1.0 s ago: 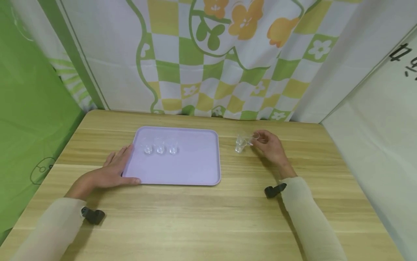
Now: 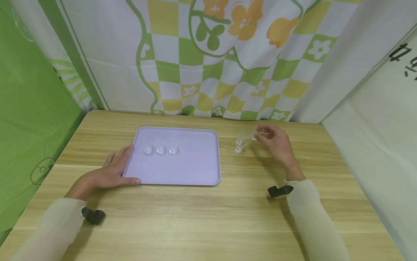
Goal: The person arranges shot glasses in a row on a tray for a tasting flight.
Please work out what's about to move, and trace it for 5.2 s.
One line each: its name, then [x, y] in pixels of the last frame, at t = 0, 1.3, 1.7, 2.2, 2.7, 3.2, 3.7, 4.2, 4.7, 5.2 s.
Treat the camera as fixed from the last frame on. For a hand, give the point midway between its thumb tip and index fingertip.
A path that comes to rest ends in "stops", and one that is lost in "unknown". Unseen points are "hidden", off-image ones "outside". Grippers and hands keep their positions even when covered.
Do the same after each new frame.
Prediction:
clear shot glass: [255, 136] [224, 137] [212, 141] [199, 144] [193, 144] [188, 145] stops
right hand: [258, 132] [225, 137] [214, 141] [202, 145] [195, 145] [191, 145] [188, 145] [188, 146] [190, 145] [199, 139]

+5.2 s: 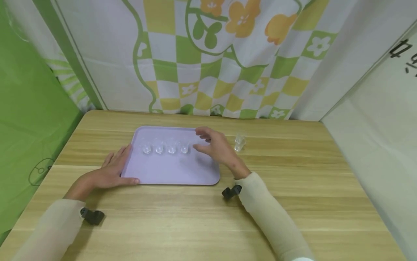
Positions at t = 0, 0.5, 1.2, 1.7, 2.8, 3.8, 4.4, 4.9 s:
clear shot glass: [238, 145] [238, 145] [238, 145] [238, 145] [239, 145] [239, 145] [235, 146] [224, 146]
right hand: [197, 138] [209, 131] [234, 129] [245, 133] [244, 145] [243, 145] [238, 144] [227, 143]

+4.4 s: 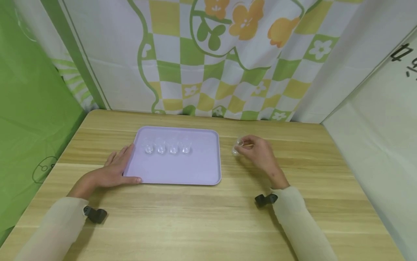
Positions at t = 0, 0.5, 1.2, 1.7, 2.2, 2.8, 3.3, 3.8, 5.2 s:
clear shot glass: [237, 147] [226, 146] [207, 146] [201, 147] [199, 147] stops
right hand: [240, 145] [229, 143] [210, 146] [204, 146] [202, 147] [202, 148] [203, 148] [213, 143] [246, 131]

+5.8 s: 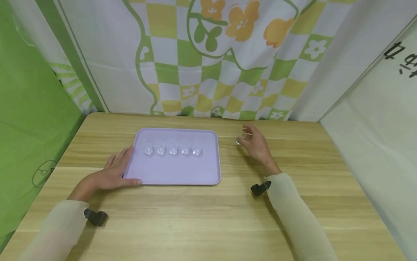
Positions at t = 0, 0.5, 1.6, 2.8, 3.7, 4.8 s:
clear shot glass: [239, 140] [239, 139] [238, 140] [216, 143] [210, 145] [210, 147]
right hand: [242, 132] [242, 135] [240, 136] [217, 142] [211, 144] [211, 147]

